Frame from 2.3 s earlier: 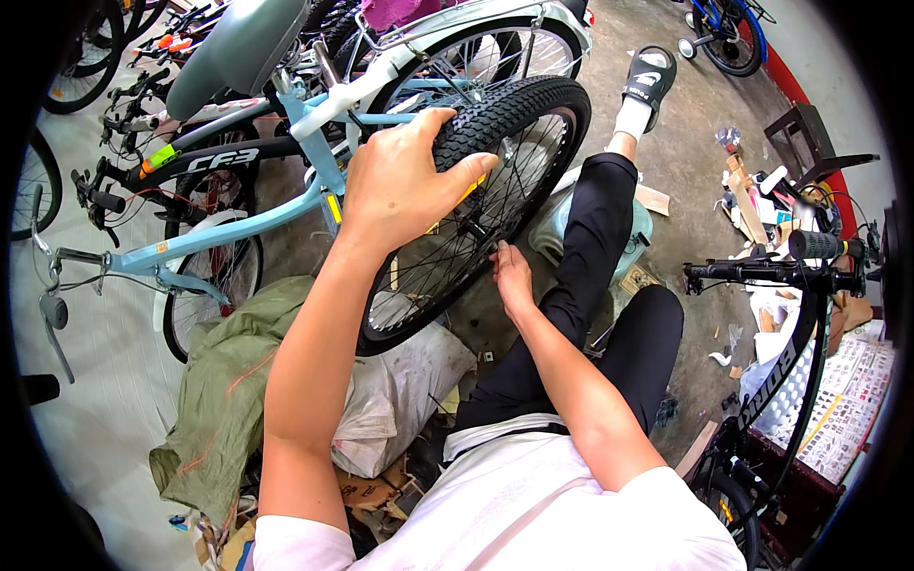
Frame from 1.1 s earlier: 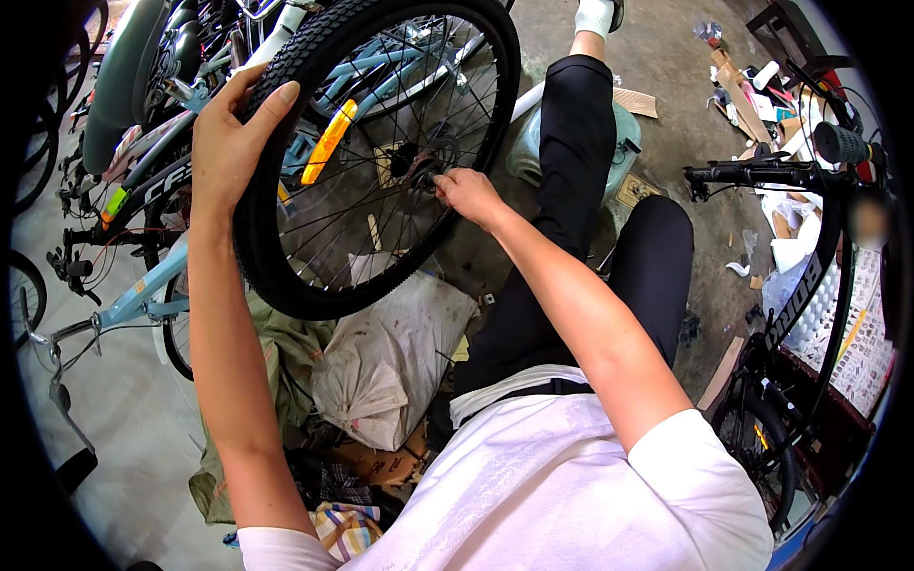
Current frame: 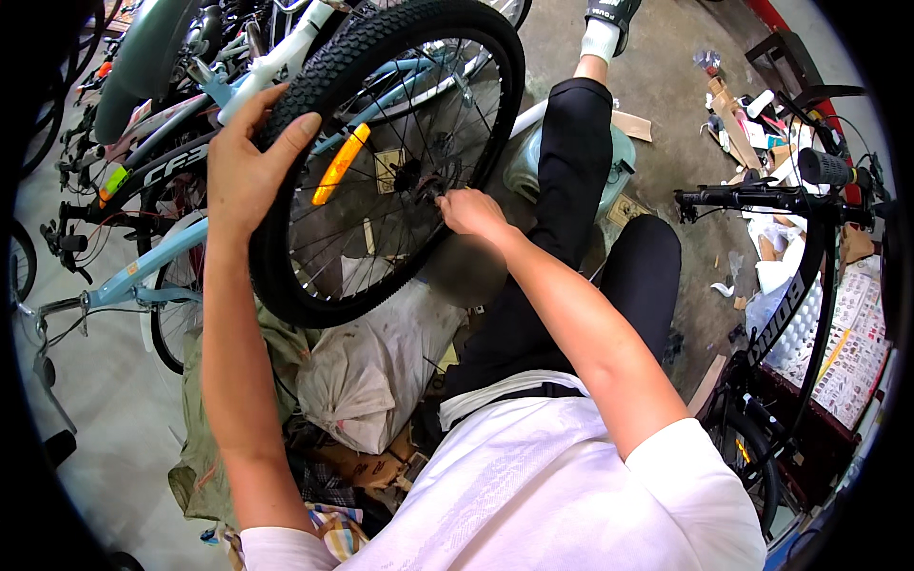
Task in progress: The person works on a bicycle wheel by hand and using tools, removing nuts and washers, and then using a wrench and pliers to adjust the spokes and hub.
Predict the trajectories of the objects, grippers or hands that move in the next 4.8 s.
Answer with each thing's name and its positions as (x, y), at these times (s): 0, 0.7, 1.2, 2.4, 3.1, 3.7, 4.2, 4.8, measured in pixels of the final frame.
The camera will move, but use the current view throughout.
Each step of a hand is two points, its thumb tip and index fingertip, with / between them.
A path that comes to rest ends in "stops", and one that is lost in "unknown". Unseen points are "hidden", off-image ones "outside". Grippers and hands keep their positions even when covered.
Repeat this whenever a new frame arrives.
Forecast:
black bicycle wheel with orange reflector: (394, 168) (476, 243) (475, 242) (460, 229) (421, 165) (363, 107) (369, 97) (362, 97)
left hand: (315, 120)/(289, 91) (432, 210)/(429, 201) (448, 212)/(442, 210) (423, 178)/(419, 175) (357, 110)/(347, 39) outside outside outside
right hand: (441, 203)/(453, 210) (496, 245)/(491, 228) (503, 226)/(498, 214) (461, 161)/(458, 164) (711, 314)/(725, 302) (614, 464)/(614, 463) (571, 450)/(580, 452) (580, 462)/(587, 458)

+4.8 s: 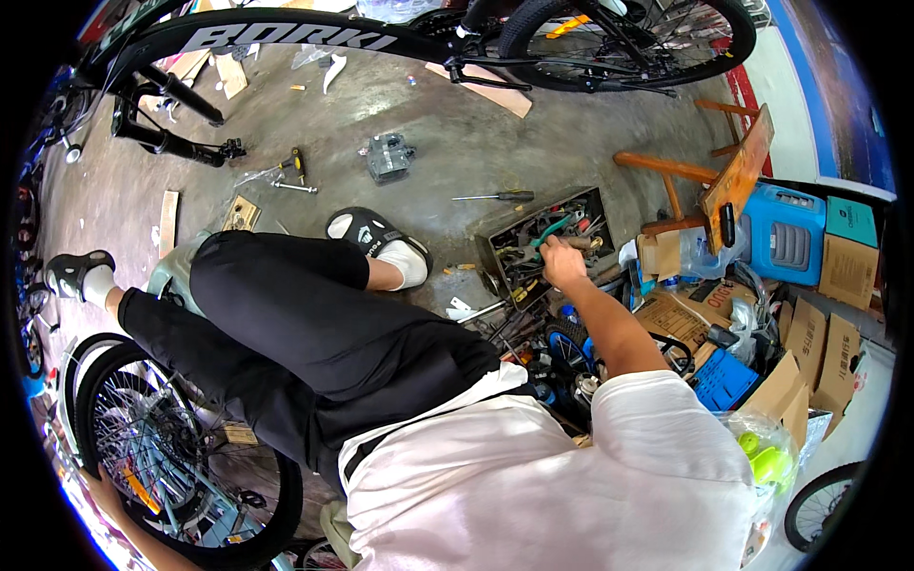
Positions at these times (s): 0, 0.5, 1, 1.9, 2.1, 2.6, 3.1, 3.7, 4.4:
black bicycle wheel with orange reflector: (186, 457) (187, 452) (189, 446) (180, 516) (191, 525) stops
adjustable wrench: hidden (532, 288) (546, 219) hidden (156, 563) (173, 562) outside (124, 504) (116, 498)
green-handled pliers: (543, 238) (549, 241) (573, 196) hidden (135, 545) hidden (186, 440) (243, 452) (251, 442)
right hand: (550, 264)/(546, 254) (566, 269)/(561, 259) (576, 219)/(583, 205) (128, 536)/(122, 527) (154, 550)/(146, 541) unknown

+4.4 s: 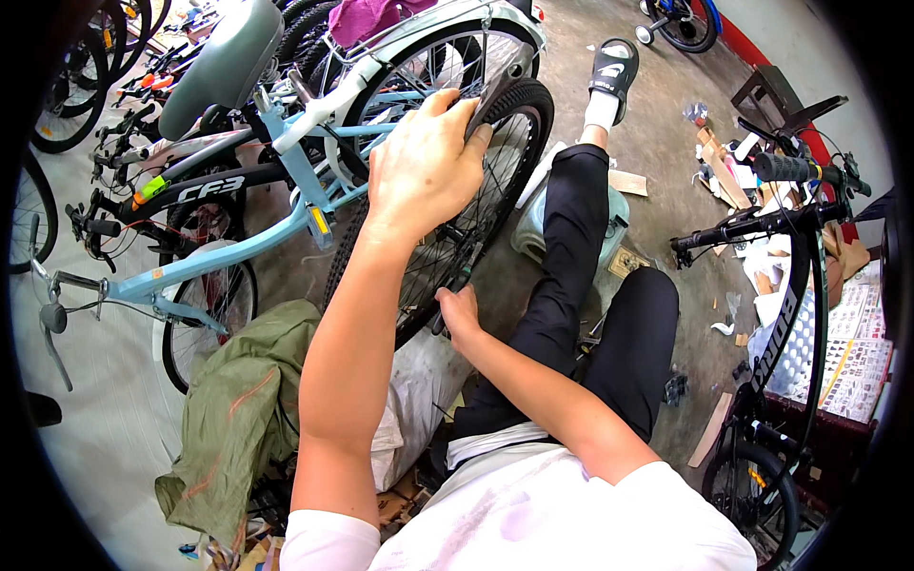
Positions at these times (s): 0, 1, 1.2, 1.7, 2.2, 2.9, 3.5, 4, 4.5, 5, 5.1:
black bicycle wheel with orange reflector: (450, 228) (453, 242) (452, 249) (458, 245) (454, 248) (515, 242) (539, 239) (542, 243) (540, 242) stops
adjustable wrench: (490, 97) (478, 109) (485, 90) (483, 91) (464, 90) (202, 171) (454, 264) (451, 250) (452, 253) (451, 258) (445, 268)
green-handled pliers: (460, 283) (487, 277) (487, 280) (489, 281) (487, 275) (507, 282) (523, 288) stops
left hand: (482, 132)/(467, 104) (469, 141)/(462, 104) (484, 139)/(478, 103) (485, 141)/(476, 114) (475, 140)/(469, 110) (225, 130)/(269, 124) (468, 251)/(459, 263) (463, 240)/(453, 246) (462, 243)/(453, 251) stops
right hand: (441, 294)/(448, 290) (471, 298)/(488, 286) (469, 299)/(488, 278) (474, 301)/(500, 271) (472, 300)/(488, 278) (505, 286)/(503, 277) (519, 284)/(514, 287) (511, 291)/(513, 297) (516, 281)/(514, 289) (514, 289)/(520, 285) (510, 292)/(515, 289)

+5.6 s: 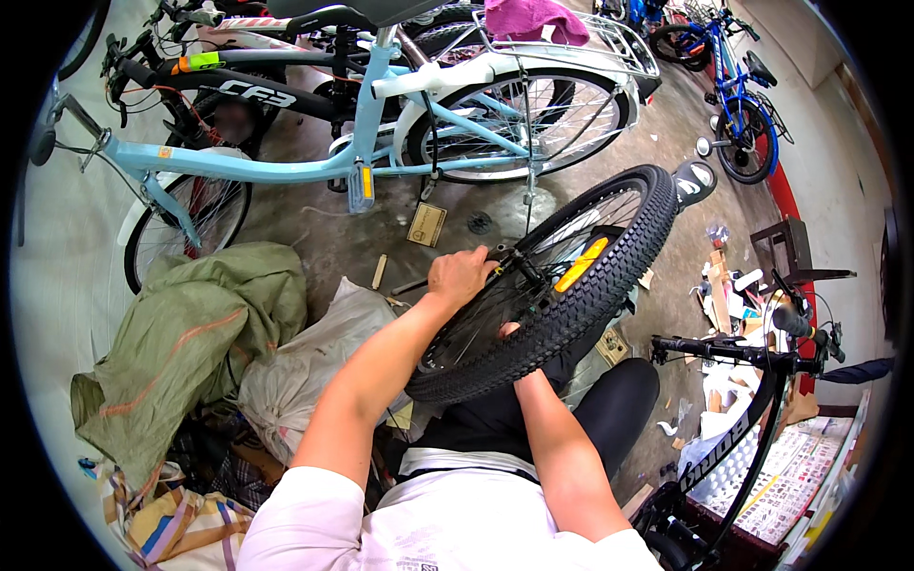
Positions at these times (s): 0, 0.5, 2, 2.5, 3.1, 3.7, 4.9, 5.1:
black bicycle wheel with orange reflector: (543, 285) (549, 287) (547, 289) (551, 286) (504, 255) (537, 282) (465, 231) (471, 231)
adjustable wrench: (446, 274) (452, 277) (481, 276) (494, 277) (489, 277) (483, 277) hidden hidden
left hand: (494, 264)/(481, 257) (506, 265)/(483, 266) (508, 269)/(491, 267) (514, 274)/(497, 273) (486, 280)/(469, 274) (500, 274)/(483, 274) (429, 292)/(428, 299) (437, 291)/(438, 302)
right hand: (518, 311)/(500, 306) (520, 315)/(516, 310) (511, 317)/(522, 308) (513, 317)/(521, 312) (492, 318)/(513, 305) (512, 319)/(492, 308) (472, 309)/(501, 302) (476, 311)/(506, 303)

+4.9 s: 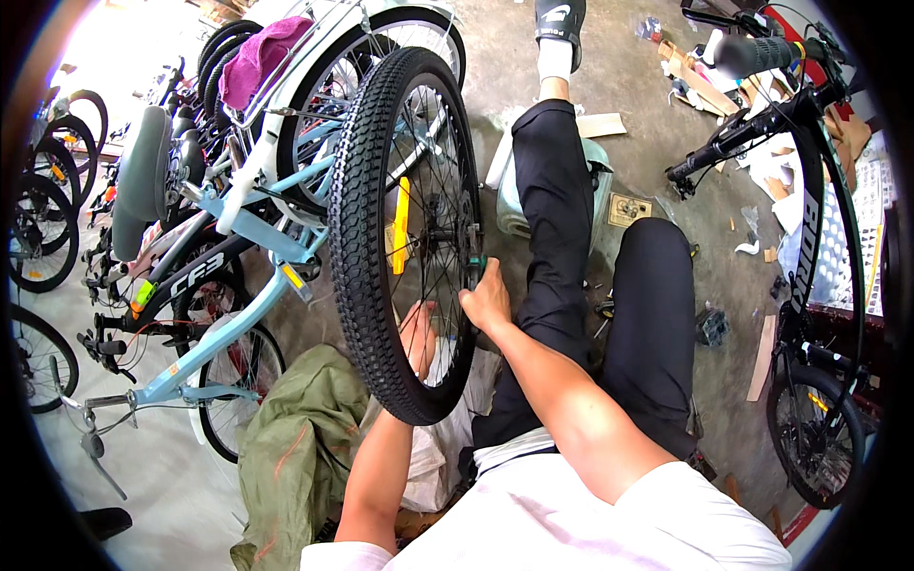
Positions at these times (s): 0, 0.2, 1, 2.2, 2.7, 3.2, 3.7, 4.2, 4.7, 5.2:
black bicycle wheel with orange reflector: (408, 236) (410, 233) (405, 234) (429, 231) (424, 237) (399, 237) (389, 244) (393, 246) (409, 242) (402, 237)
right hand: (465, 291)/(488, 264) (470, 290)/(492, 262) (468, 290)/(488, 265) (473, 289)/(479, 280) (471, 295)/(479, 299) (465, 307)/(485, 265) (457, 314)/(477, 272) (460, 311)/(480, 271) (468, 305)/(482, 272) (468, 304)/(484, 271)

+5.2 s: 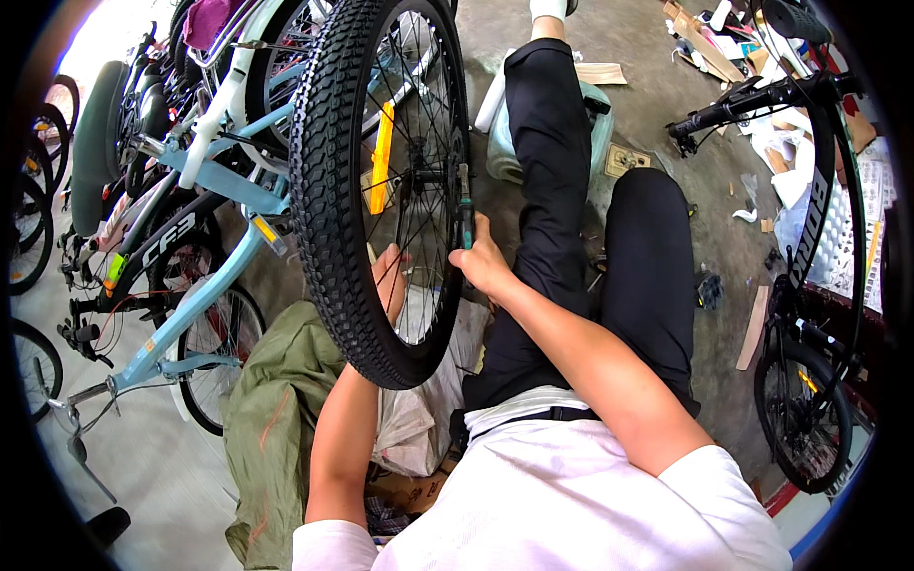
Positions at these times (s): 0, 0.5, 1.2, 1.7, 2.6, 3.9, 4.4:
black bicycle wheel with orange reflector: (383, 183) (378, 182) (377, 189) (361, 178) (424, 181) (430, 176) (421, 176)
left hand: (393, 249)/(404, 260) (393, 255)/(402, 265) (400, 256)/(409, 263) (388, 248)/(403, 257) (403, 246)/(419, 248) stops

